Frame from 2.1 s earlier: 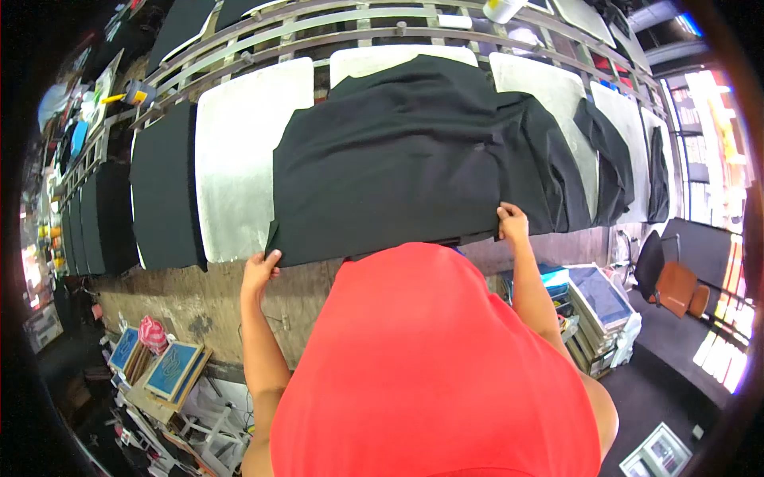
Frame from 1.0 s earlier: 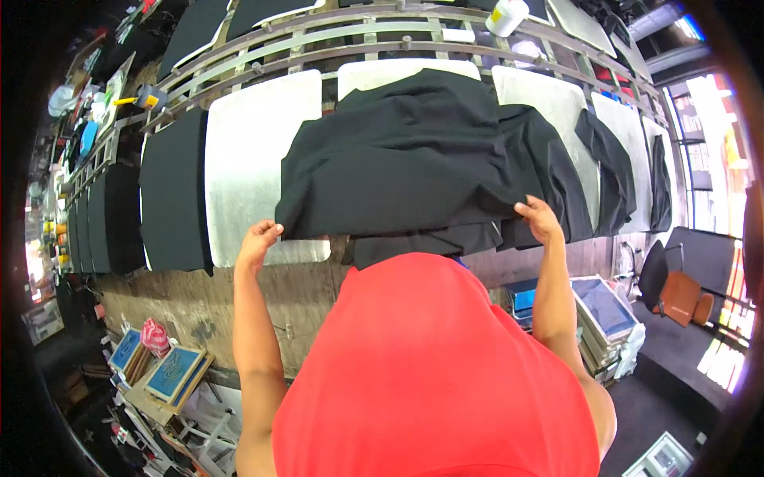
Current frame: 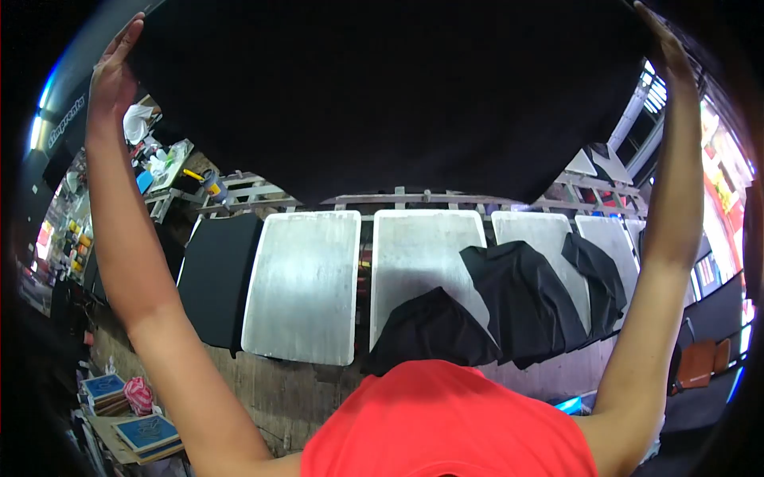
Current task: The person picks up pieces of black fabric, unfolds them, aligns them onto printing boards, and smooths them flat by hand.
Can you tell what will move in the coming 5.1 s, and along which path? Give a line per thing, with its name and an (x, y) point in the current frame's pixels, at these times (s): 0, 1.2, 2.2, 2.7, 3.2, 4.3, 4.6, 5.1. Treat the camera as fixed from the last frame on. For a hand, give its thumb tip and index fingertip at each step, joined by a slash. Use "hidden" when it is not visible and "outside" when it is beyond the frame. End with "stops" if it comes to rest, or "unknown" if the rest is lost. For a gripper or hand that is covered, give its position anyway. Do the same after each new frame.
large black fabric panel: (392, 93) (352, 85) (314, 139) (218, 293) (278, 365) (211, 251) (243, 263) (281, 281)
left hand: (131, 28)/(142, 13) (103, 51)/(113, 32) unknown
right hand: (646, 10)/(634, 4) outside outside outside (402, 88)/(398, 84) (243, 94)/(235, 96) (281, 150)/(278, 149) (329, 196)/(328, 195)

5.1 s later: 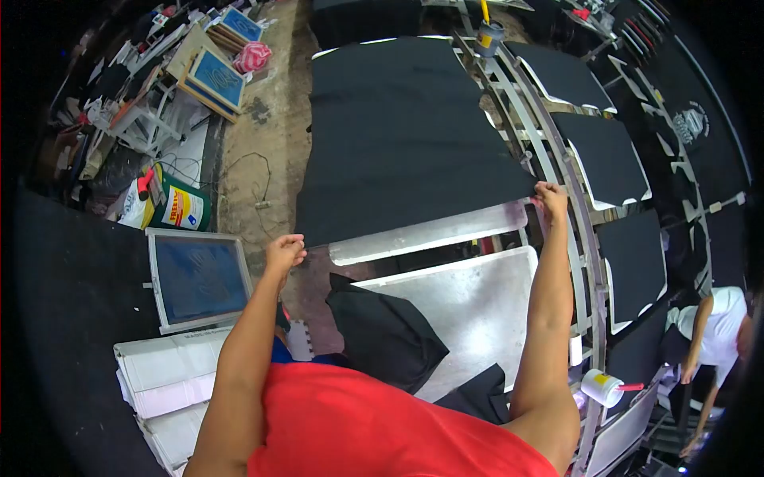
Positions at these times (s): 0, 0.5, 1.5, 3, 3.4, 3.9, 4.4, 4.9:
large black fabric panel: (406, 155) (416, 168) (418, 185) (422, 202) (423, 206) stops
left hand: (300, 240)/(301, 235) (308, 264)/(309, 257) (315, 288)/(315, 280) (320, 313)/(320, 305) (322, 318)/(322, 310) (322, 324)/(322, 317) (322, 329)/(323, 322) (322, 332)/(323, 325)
right hand: (536, 182)/(537, 180) (546, 205)/(547, 203) (551, 227)/(553, 220) (554, 251)/(557, 243) (556, 256)/(559, 247) (556, 260)/(558, 252) (555, 265)/(558, 257) (554, 270)/(557, 262)

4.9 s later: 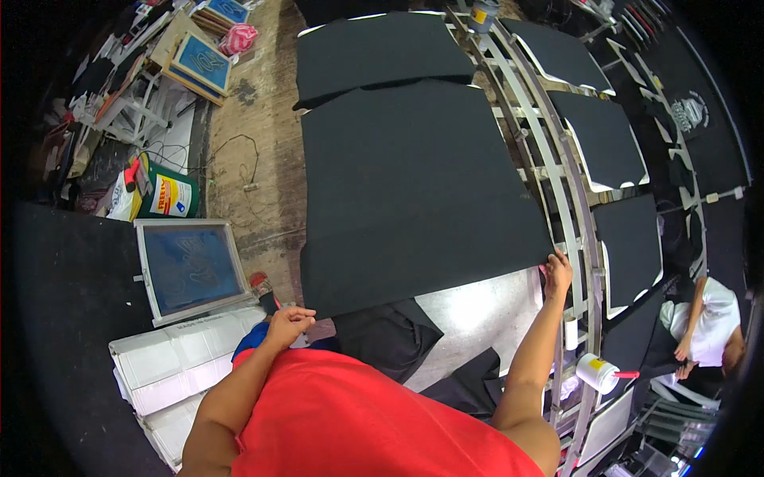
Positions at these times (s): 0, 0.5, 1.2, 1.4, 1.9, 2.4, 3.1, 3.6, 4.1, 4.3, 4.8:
left hand: (312, 318)/(312, 311) (313, 322)/(314, 315) (314, 325)/(314, 317) (314, 326)/(315, 319) (316, 328)/(316, 321) (316, 329)/(317, 322) (314, 330)/(315, 327) (314, 191)/(309, 194) (316, 165)/(315, 153) (363, 154)/(377, 130) (393, 125)/(414, 111)
right hand: (550, 253)/(553, 244) (552, 254)/(554, 246) (551, 259)/(553, 251) (551, 260)/(554, 252) (550, 262)/(554, 253) (550, 262)/(554, 253) (553, 262)/(554, 258) (519, 313)/(524, 309) (481, 349)/(488, 347) (441, 310)/(451, 308) (384, 260)/(398, 261)

